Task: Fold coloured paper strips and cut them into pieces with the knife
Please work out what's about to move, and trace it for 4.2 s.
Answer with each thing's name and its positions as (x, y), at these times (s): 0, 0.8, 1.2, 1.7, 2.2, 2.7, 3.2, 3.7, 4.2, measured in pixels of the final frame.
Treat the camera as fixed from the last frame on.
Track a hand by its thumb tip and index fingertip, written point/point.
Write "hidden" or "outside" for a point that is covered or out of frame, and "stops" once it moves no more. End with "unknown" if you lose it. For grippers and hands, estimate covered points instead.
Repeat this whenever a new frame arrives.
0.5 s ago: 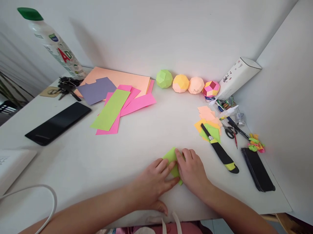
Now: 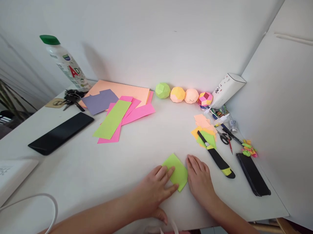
left hand: (170, 227)/(179, 185) (168, 225)/(179, 185) (168, 224)/(178, 185) (168, 226)/(179, 185) (167, 228)/(180, 185) (174, 189)/(171, 181) (174, 181)/(173, 175) (176, 190)/(173, 176) (177, 192)/(173, 176)
right hand: (192, 170)/(184, 159) (187, 171)/(184, 160) (178, 165)/(174, 156) (192, 179)/(185, 171) (178, 176)/(176, 161) (184, 178)/(181, 164) (178, 185)/(181, 165) (187, 188)/(185, 167) (189, 181)/(184, 176)

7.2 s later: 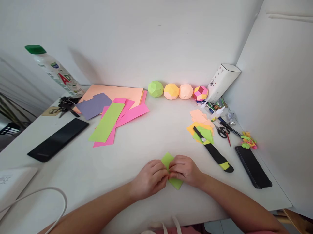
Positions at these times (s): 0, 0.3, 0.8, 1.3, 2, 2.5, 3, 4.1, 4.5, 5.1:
left hand: (166, 174)/(167, 179) (165, 174)/(168, 179) (166, 177)/(171, 178) (165, 176)/(167, 184) (166, 180)/(171, 183) (171, 182)/(173, 183) (168, 181)/(168, 185) (167, 183)/(169, 190) stops
right hand: (169, 178)/(169, 175) (171, 178)/(171, 174) (171, 177)/(171, 173) (169, 177)/(170, 173) (170, 177)/(172, 175) (171, 179)/(173, 177) (172, 181)/(172, 179) (170, 183)/(173, 178) (171, 182)/(173, 180) (171, 182)/(174, 178)

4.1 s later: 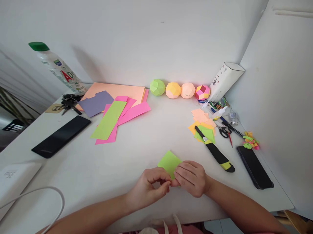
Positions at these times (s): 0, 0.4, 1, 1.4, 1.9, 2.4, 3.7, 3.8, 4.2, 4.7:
left hand: (168, 182)/(170, 188) (166, 182)/(171, 189) (168, 184)/(171, 187) (164, 183)/(165, 188) (168, 184)/(173, 185) (169, 187)/(174, 191) (167, 185)/(172, 188) (166, 184)/(172, 189) (162, 184)/(163, 189) (135, 147)/(133, 155)
right hand: (172, 181)/(174, 177) (172, 181)/(174, 179) (173, 181)/(176, 176) (171, 180)/(174, 177) (171, 185)/(175, 178) (171, 189)/(175, 180) (170, 185)/(174, 178) (170, 185)/(173, 179) (172, 181)/(175, 177) (178, 161)/(175, 161)

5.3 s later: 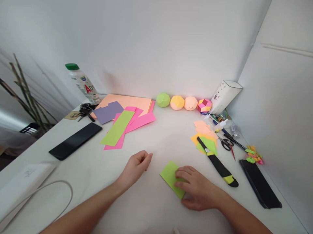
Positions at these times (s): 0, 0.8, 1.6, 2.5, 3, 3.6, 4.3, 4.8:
small folded lime-green paper: (174, 179) (174, 176) (182, 190) (179, 184) (179, 184) (180, 184) (177, 183) (173, 179)
left hand: (152, 154)/(145, 165) (152, 160)/(149, 165) (155, 160)/(152, 171) (169, 187)/(172, 196) (169, 187)/(172, 194) (166, 179)/(160, 187) (168, 189)/(174, 185) (165, 186)/(172, 185)
right hand: (184, 198)/(176, 188) (185, 187)/(178, 188) (186, 175)/(182, 177) (177, 185)/(175, 192) (178, 182)/(175, 190) (187, 173)/(186, 179) (182, 184)/(180, 181) (182, 187)/(175, 185)

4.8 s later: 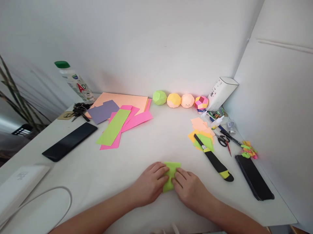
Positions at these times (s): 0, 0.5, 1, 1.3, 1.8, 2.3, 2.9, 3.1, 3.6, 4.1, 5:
small folded lime-green paper: (171, 176) (171, 173) (172, 181) (173, 179) (173, 181) (173, 183) (171, 177) (170, 177) (171, 172) (173, 176) (173, 175)
left hand: (162, 183)/(170, 182) (163, 178)/(167, 181) (161, 183)/(169, 178) (162, 186)/(168, 179) (160, 185)/(167, 180) (162, 186)/(167, 181) (165, 184)/(166, 180) (165, 186)/(165, 181) (165, 187)/(165, 184) (167, 190)/(170, 188) (167, 188)/(173, 181)
right hand: (179, 184)/(173, 182) (175, 191)/(172, 179) (180, 187)/(172, 179) (177, 188)/(173, 179) (183, 184)/(176, 178) (181, 188)/(176, 181) (176, 184)/(176, 185) (176, 187)/(173, 190) (177, 174)/(178, 178) (178, 169)/(177, 175) (179, 168)/(178, 175)

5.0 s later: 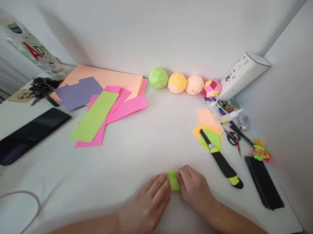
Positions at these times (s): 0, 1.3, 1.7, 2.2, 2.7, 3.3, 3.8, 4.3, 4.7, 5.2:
small folded lime-green paper: (173, 181) (174, 181) (176, 181) (175, 181) (175, 181) (177, 180) (175, 181) (170, 196) (169, 202) (170, 199)
left hand: (165, 199)/(173, 190) (166, 200)/(172, 187) (166, 202)/(173, 187) (170, 202)/(172, 189) (165, 206)/(168, 191) (169, 202)/(170, 188) (172, 192)/(173, 188) (167, 189)/(168, 191) (165, 195)/(164, 196) (165, 190)/(164, 192)
right hand: (181, 173)/(179, 180) (182, 173)/(179, 175) (187, 180)/(183, 178) (186, 184)/(181, 180) (176, 182)/(179, 178) (196, 182)/(196, 167) (183, 189)/(181, 193) (176, 191)/(174, 196) (177, 195)/(175, 201) (177, 194)/(174, 196)

